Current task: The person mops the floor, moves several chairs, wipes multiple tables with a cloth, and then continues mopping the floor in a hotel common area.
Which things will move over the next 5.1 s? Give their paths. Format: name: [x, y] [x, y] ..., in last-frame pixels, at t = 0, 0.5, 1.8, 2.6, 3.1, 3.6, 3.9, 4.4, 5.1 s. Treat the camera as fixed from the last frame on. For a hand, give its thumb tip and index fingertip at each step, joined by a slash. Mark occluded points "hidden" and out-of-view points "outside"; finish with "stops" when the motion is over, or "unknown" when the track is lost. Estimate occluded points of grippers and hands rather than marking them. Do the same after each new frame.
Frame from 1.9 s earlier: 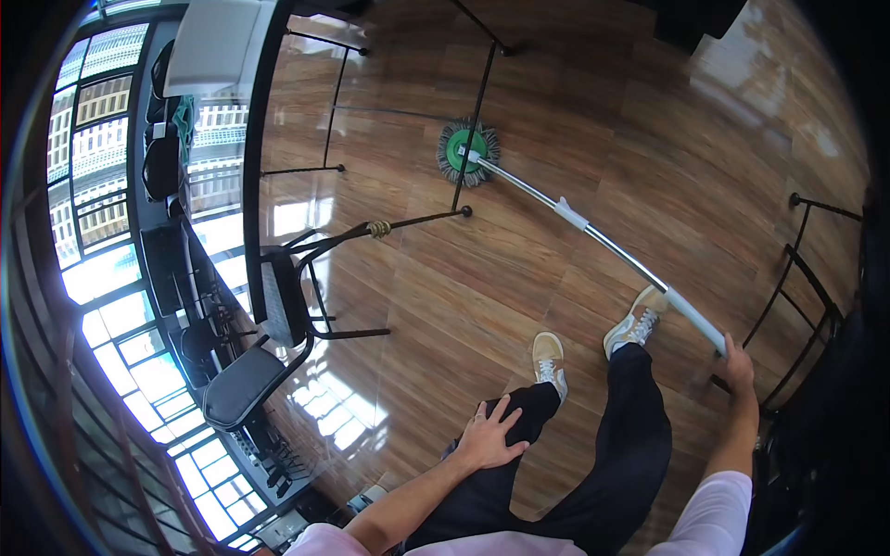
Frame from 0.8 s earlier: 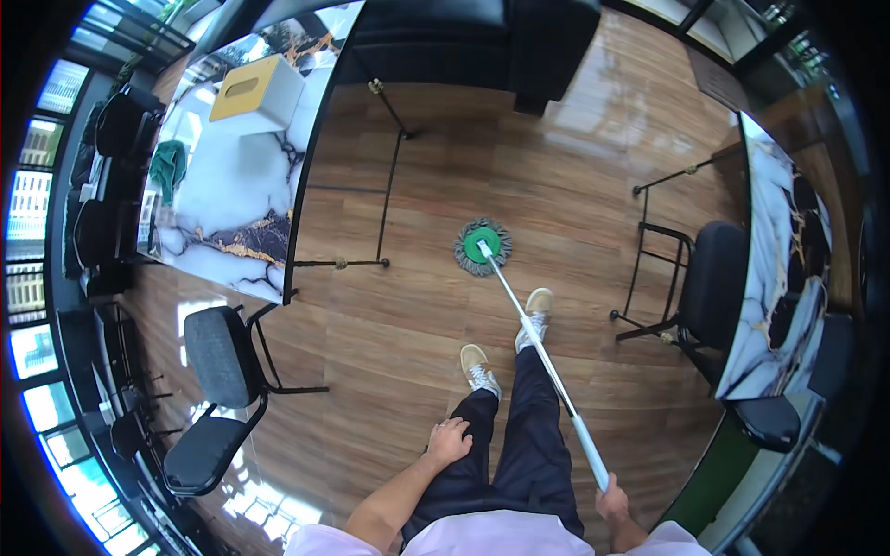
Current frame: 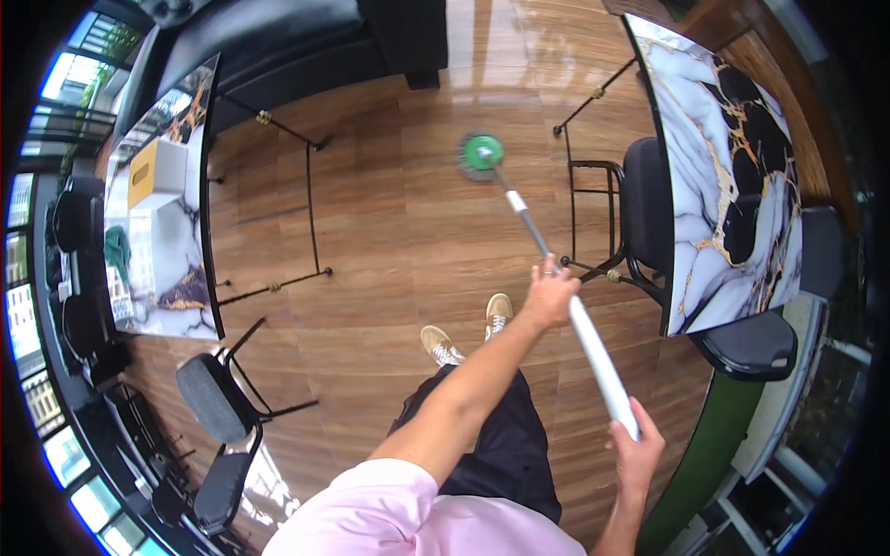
spin mop with green head: [533, 234] [447, 293] [277, 376] outside outside outside outside outside outside
left hand: [578, 306]/[571, 289] [505, 317]/[489, 315] [322, 370]/[307, 354] [442, 472]/[449, 451] [407, 480]/[408, 462] [429, 514]/[434, 500] [415, 546]/[417, 534] outside/[403, 554] outside
right hand: [615, 424]/[632, 401] [588, 419]/[604, 396] [331, 443]/[324, 435] outside outside outside outside outside outside

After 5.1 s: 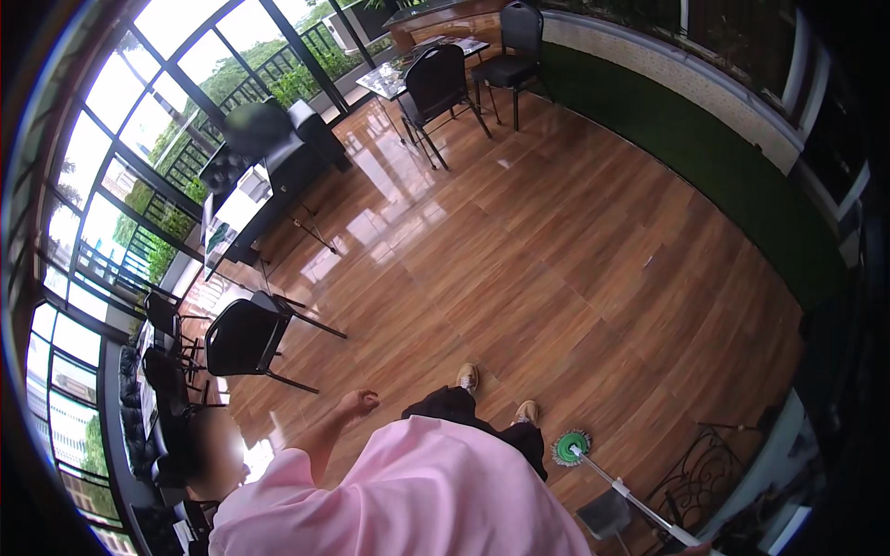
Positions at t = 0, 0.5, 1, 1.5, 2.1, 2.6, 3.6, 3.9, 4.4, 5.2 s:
black padded chair: [438, 90] [438, 90] [438, 90] [438, 90] [438, 90] [434, 100] [479, 116] [483, 119] [484, 122] hidden
left hand: [377, 401]/[377, 397] [387, 402]/[385, 397] [382, 373]/[384, 373] [358, 304]/[361, 306] [365, 236]/[367, 240] [373, 159]/[375, 163] [402, 178]/[402, 181] [385, 197]/[385, 201] [384, 232]/[387, 235] [239, 297]/[248, 310]
right hand: [656, 481]/[652, 479] [625, 465]/[620, 466] [571, 396]/[570, 401] [552, 297]/[552, 300] [439, 106]/[441, 104] [426, 59]/[426, 60] [497, 87]/[498, 88] [502, 85]/[503, 85] [492, 91]/[496, 87] [337, 158]/[341, 159]

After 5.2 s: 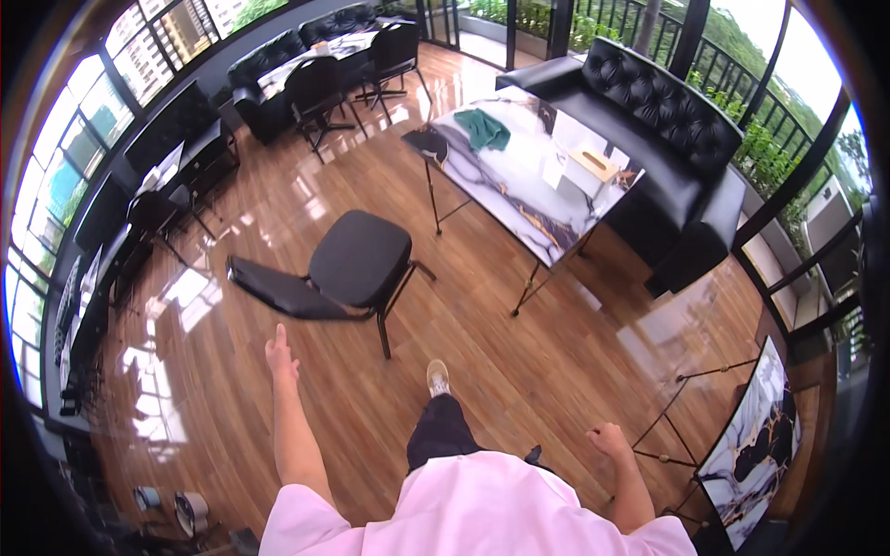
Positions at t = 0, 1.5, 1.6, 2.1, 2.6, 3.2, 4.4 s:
marble-pattern table, mostly white with purple band: [526, 170] [520, 172] [522, 172] [526, 188] [508, 174] [516, 168] [516, 168]
left hand: [282, 330]/[282, 338] [433, 116]/[428, 116] [437, 111]/[431, 112] [462, 121]/[459, 128] [443, 106]/[440, 113] [513, 185]/[517, 187] [721, 438]/[712, 438]
right hand: [588, 436]/[590, 433] [565, 270]/[563, 284] [562, 270]/[561, 284] [566, 278]/[566, 287] [541, 235]/[544, 246] [512, 331]/[508, 338] [637, 529]/[632, 529]

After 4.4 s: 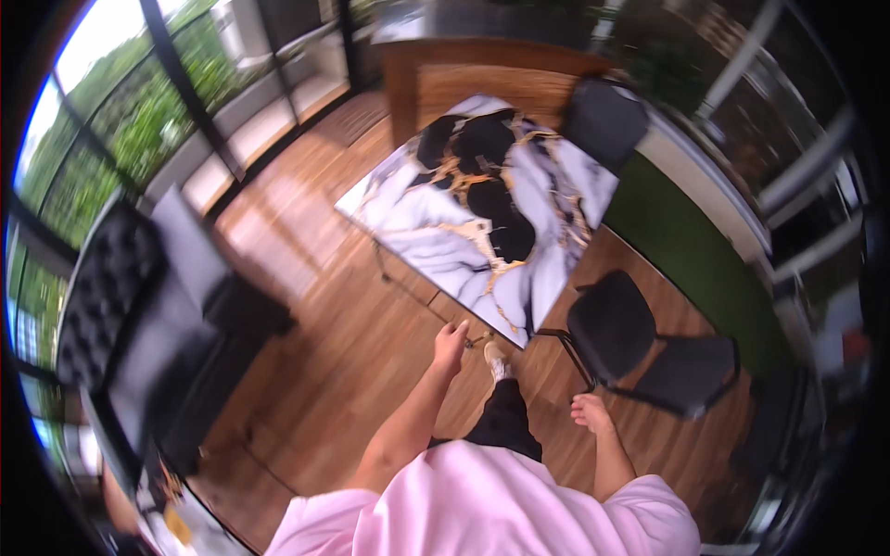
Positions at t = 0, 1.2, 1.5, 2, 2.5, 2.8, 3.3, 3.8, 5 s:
marble-pattern table, mostly white with purple band: [188, 525] [188, 525] [188, 525] [188, 525] [188, 525] [188, 525] [188, 525] [343, 399] [334, 395]
marble-pattern table with black and gold centre: [480, 208] [491, 202] [501, 194] [495, 199] [500, 197] [470, 226] [485, 208] stops
left hand: [468, 322]/[465, 326] [452, 301]/[453, 305] [464, 314]/[459, 328] [511, 360]/[504, 363] [505, 371]/[502, 370] [530, 380]/[527, 380] [491, 446]/[485, 449] [421, 491]/[420, 482] [396, 508]/[401, 500]
right hand: [576, 400]/[574, 400] [573, 223]/[567, 233] [585, 200]/[588, 207] [557, 171]/[556, 173] [556, 173]/[555, 174] [553, 173]/[557, 170] [550, 243]/[545, 254] [547, 263]/[538, 277] [541, 269]/[539, 282]

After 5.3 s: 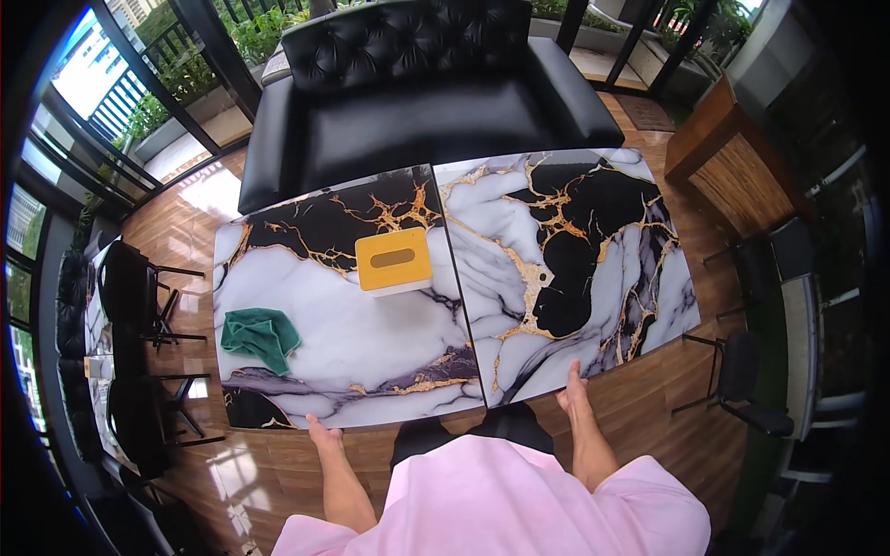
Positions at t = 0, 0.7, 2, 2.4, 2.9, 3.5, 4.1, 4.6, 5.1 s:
marble-pattern table with black and gold centre: [563, 267] [564, 269] [511, 242] stops
green cloth: [260, 336] [260, 336] [254, 332] [257, 223] [317, 389] [369, 339] [276, 412] [452, 223] [514, 180]
white tissue box with yellow lid: [394, 263] [394, 263] [394, 263] [394, 263] [394, 263] [369, 262] [287, 412] [295, 382] [372, 286]
left hand: [304, 411]/[317, 406] [304, 409]/[320, 403] [272, 426]/[260, 429] [264, 422]/[266, 427] [262, 399]/[256, 396] [352, 271]/[347, 275] [277, 433]/[274, 428] [277, 401]/[276, 395] [337, 303]/[338, 300]
right hand: [578, 360]/[569, 367] [574, 356]/[567, 366] [262, 361]/[245, 334] [241, 235]/[242, 218] [327, 422]/[311, 409] [381, 358]/[372, 349] [309, 438]/[295, 437] [440, 232]/[437, 213] [503, 183]/[501, 169]

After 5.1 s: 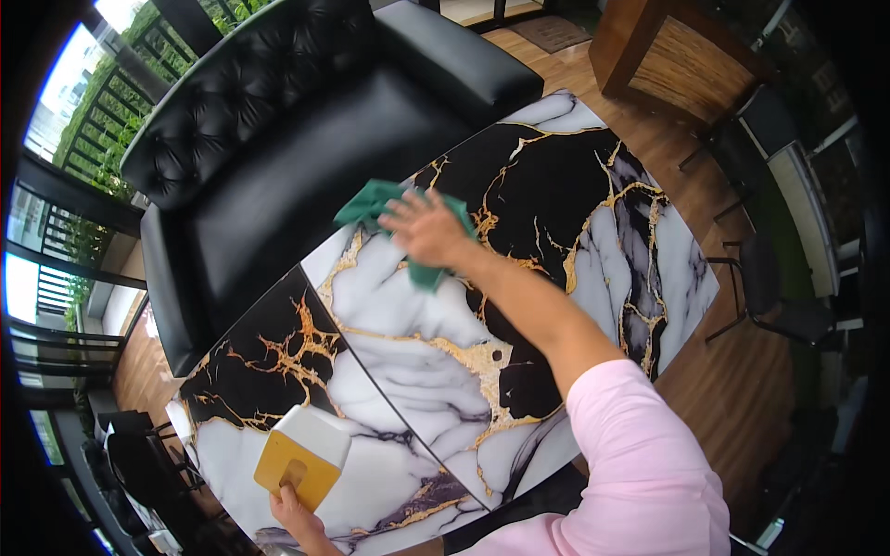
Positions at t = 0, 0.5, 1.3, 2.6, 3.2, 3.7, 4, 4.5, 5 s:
green cloth: [410, 227] [387, 324] [541, 277] [432, 469] [384, 537] [251, 420] outside [289, 549] [284, 498]
white tissue box with yellow lid: [305, 459] [272, 439] [247, 441] [270, 412] outside outside outside outside outside
left hand: [284, 486]/[286, 477] [269, 463]/[275, 458] [262, 527]/[256, 523] [262, 450]/[269, 455] outside outside outside outside outside
right hand: [397, 239]/[387, 218] [376, 344]/[362, 337] [542, 298]/[536, 278] [446, 468]/[424, 463] [401, 545]/[382, 547] [251, 431]/[237, 416] outside [300, 555]/[293, 555] [301, 514]/[280, 502]

